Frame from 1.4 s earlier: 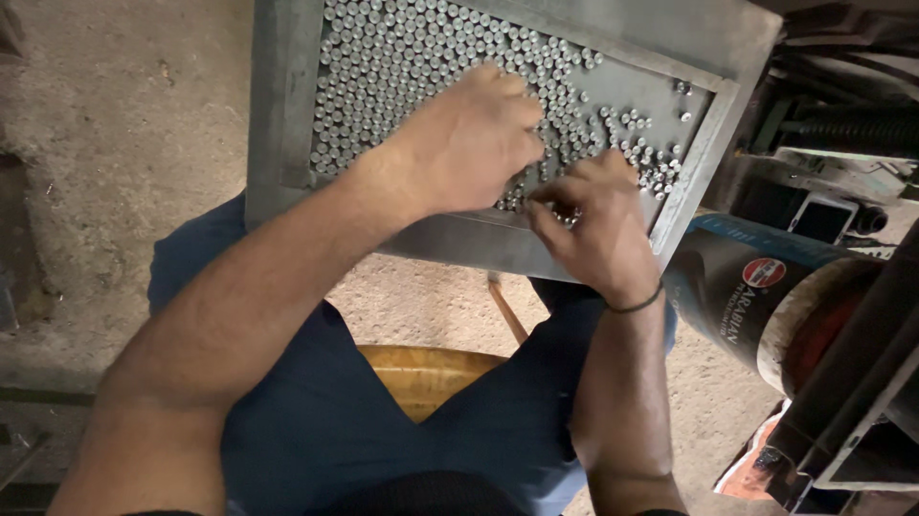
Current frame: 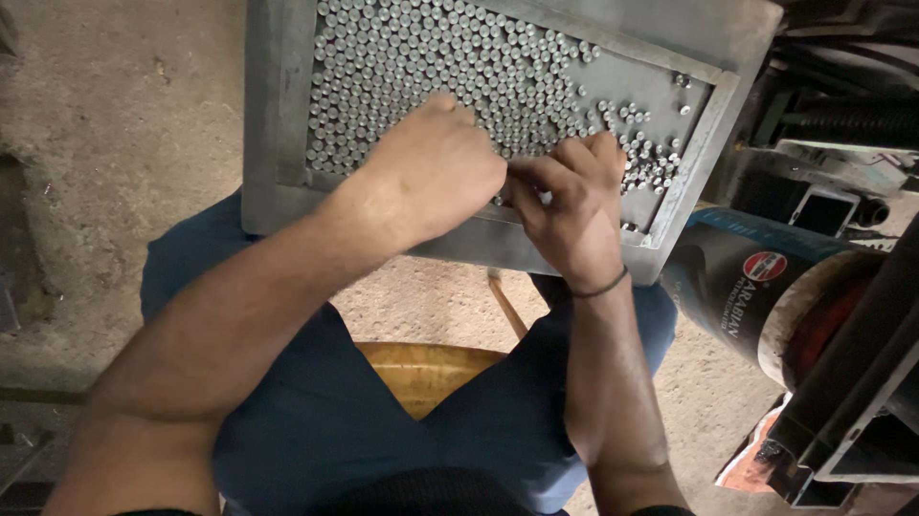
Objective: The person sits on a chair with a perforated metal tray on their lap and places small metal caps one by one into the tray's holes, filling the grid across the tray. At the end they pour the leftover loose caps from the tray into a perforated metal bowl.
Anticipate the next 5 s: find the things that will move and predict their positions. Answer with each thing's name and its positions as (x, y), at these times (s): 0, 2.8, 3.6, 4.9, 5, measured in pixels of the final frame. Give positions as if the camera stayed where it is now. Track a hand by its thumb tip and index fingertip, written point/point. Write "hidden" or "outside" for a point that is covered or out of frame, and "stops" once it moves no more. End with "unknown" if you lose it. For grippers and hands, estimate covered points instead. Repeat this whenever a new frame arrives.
left hand: (471, 181)/(459, 187) (464, 27)/(446, 14) (484, 113)/(485, 115) (477, 118)/(473, 116) (476, 113)/(470, 113)
right hand: (514, 184)/(513, 169) (463, 204)/(509, 139) (491, 197)/(508, 154) (489, 164)/(501, 158) (486, 157)/(496, 153)

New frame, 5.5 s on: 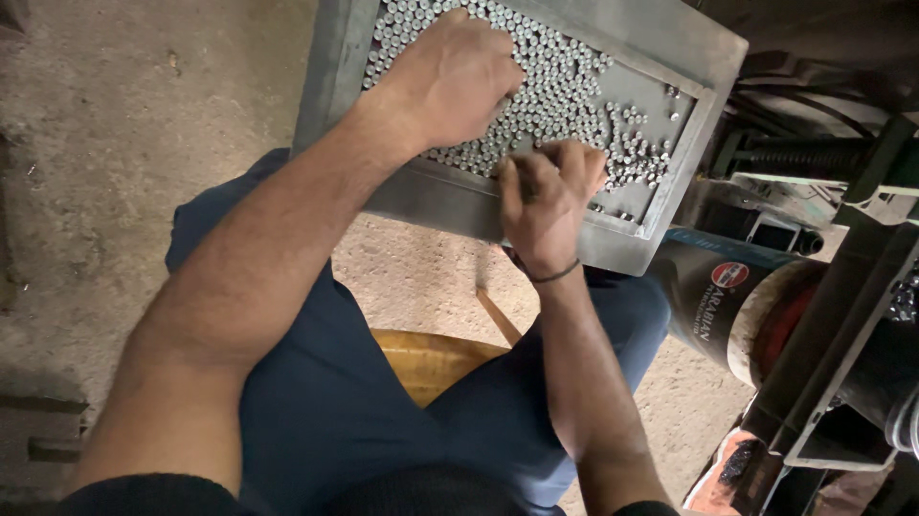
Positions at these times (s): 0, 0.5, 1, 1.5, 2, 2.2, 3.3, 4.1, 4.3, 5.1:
left hand: (503, 95)/(501, 95) (501, 96)/(499, 94) (534, 154)/(524, 158) (514, 146)/(518, 146) (523, 146)/(518, 146) (511, 178)/(507, 178) (544, 188)/(543, 188) (520, 166)/(519, 168) (522, 176)/(515, 175) (512, 175)/(514, 175)
right hand: (506, 165)/(515, 161) (514, 159)/(525, 158) (666, 190)/(676, 178) (573, 195)/(572, 169) (552, 212)/(560, 204) (580, 194)/(588, 187) (604, 184)/(607, 171) (588, 194)/(594, 191) (581, 196)/(590, 194) (575, 189)/(581, 184)

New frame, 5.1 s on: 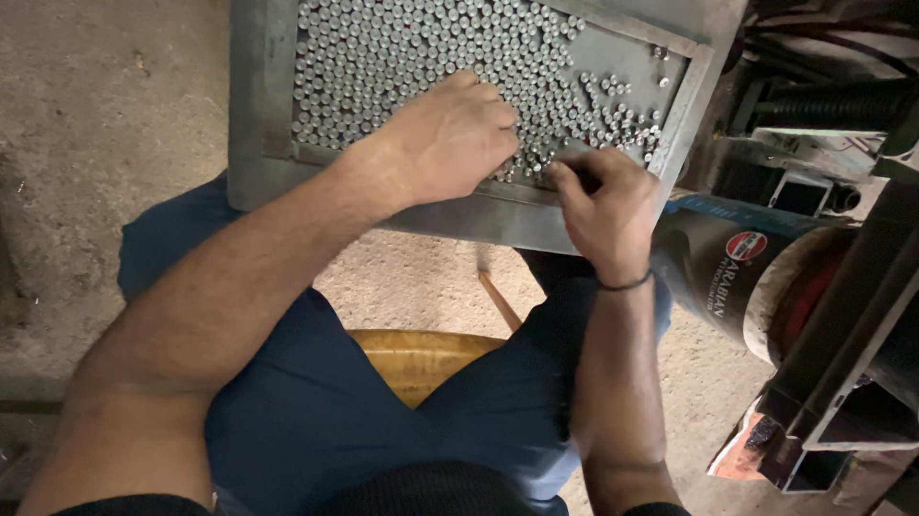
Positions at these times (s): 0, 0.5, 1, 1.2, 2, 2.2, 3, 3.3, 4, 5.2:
left hand: (485, 160)/(488, 159) (492, 131)/(489, 134) (501, 161)/(497, 149) (500, 158)/(494, 141) (488, 85)/(470, 83) (493, 125)/(486, 116) (506, 164)/(505, 163) (506, 148)/(503, 145) (515, 155)/(510, 153) (512, 155)/(502, 155)
right hand: (556, 170)/(563, 163) (569, 145)/(578, 140) (579, 149)/(585, 143) (558, 161)/(569, 152) (562, 173)/(568, 165) (574, 158)/(580, 147) (570, 159)/(577, 151) (566, 163)/(569, 155) (556, 162)/(564, 160) (579, 160)/(588, 153)

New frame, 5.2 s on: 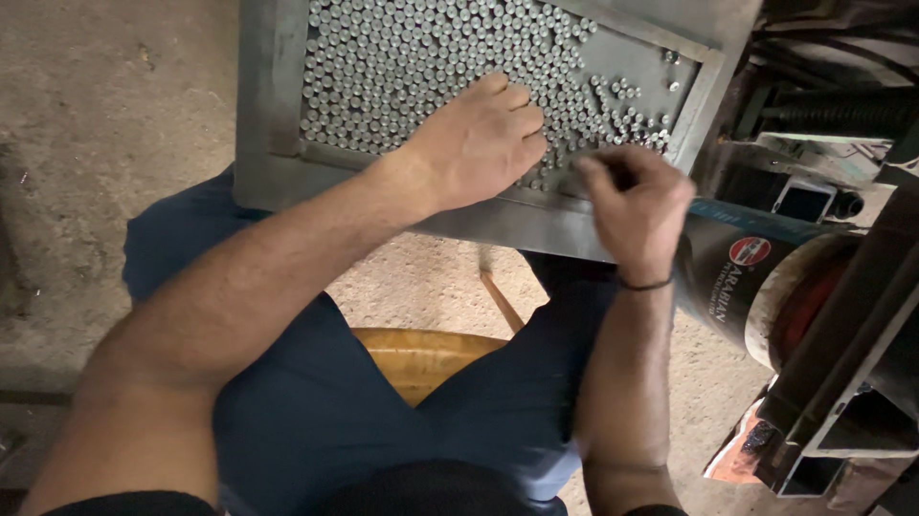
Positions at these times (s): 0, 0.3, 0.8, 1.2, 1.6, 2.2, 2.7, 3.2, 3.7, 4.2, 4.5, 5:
left hand: (520, 155)/(510, 156) (538, 115)/(521, 108) (528, 156)/(522, 161) (536, 163)/(532, 165) (533, 165)/(531, 162) (533, 170)/(531, 165) (535, 165)/(535, 162) (546, 163)/(537, 152) (547, 167)/(539, 164) (549, 162)/(540, 157) (543, 152)/(540, 151) (555, 168)/(546, 163)
right hand: (587, 161)/(596, 154) (620, 140)/(631, 120) (621, 149)/(630, 133) (586, 160)/(591, 147) (575, 182)/(581, 171) (580, 174)/(587, 168) (568, 171)/(582, 166) (586, 147)/(592, 147) (606, 142)/(609, 127) (627, 149)/(621, 120) (636, 148)/(638, 130) (625, 147)/(635, 143)

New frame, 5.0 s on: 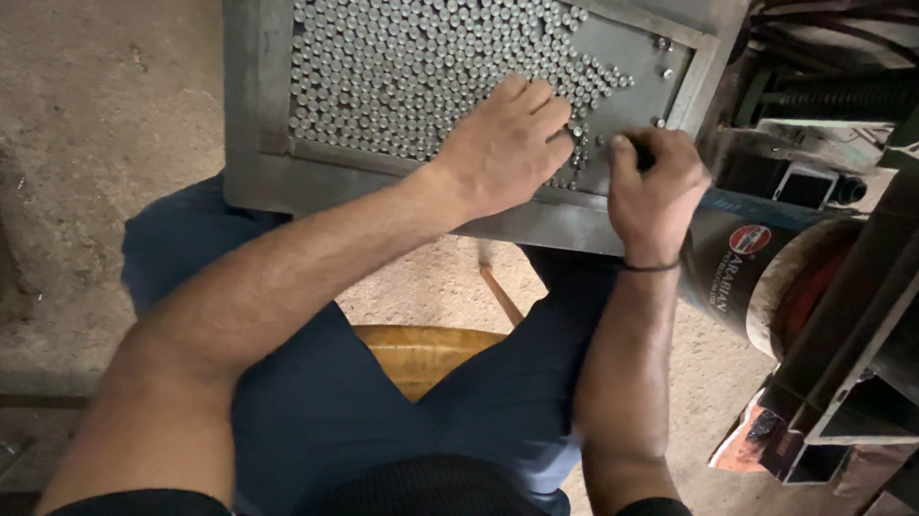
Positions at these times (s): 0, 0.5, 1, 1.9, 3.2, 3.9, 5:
left hand: (550, 159)/(540, 154) (557, 145)/(546, 145) (557, 134)/(554, 132) (554, 137)/(549, 129) (523, 84)/(519, 75) (495, 50)/(493, 46) (483, 23)/(474, 27)
right hand: (620, 135)/(630, 131) (610, 156)/(620, 144) (614, 145)/(623, 145) (593, 157)/(602, 149) (645, 127)/(651, 113) (665, 83)/(677, 68) (664, 73)/(673, 39)

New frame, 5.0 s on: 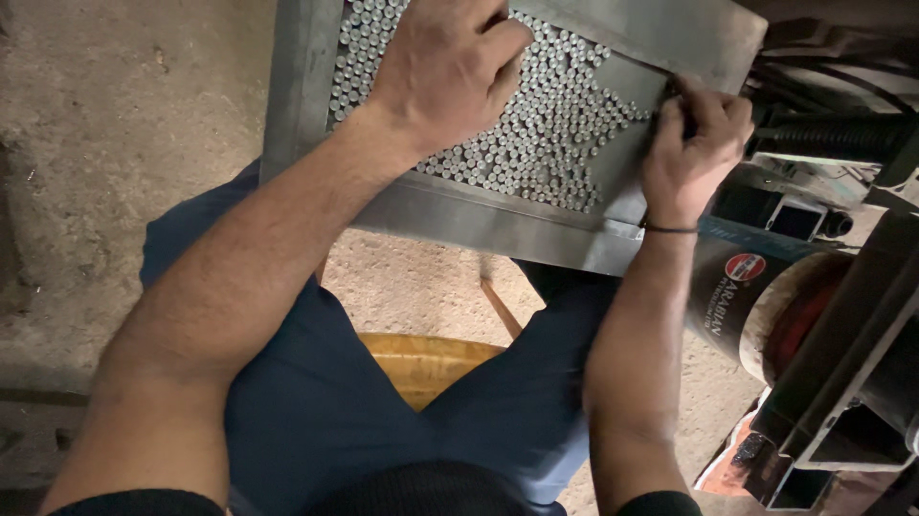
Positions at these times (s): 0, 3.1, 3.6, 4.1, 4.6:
grey rectangular metal tray: (503, 92) (503, 93) (506, 91) (478, 75) (456, 63)
left hand: (512, 54)/(504, 57) outside outside unknown
right hand: (674, 108)/(684, 78) (572, 133)/(676, 91) (544, 102)/(653, 38) (861, 320)/outside outside

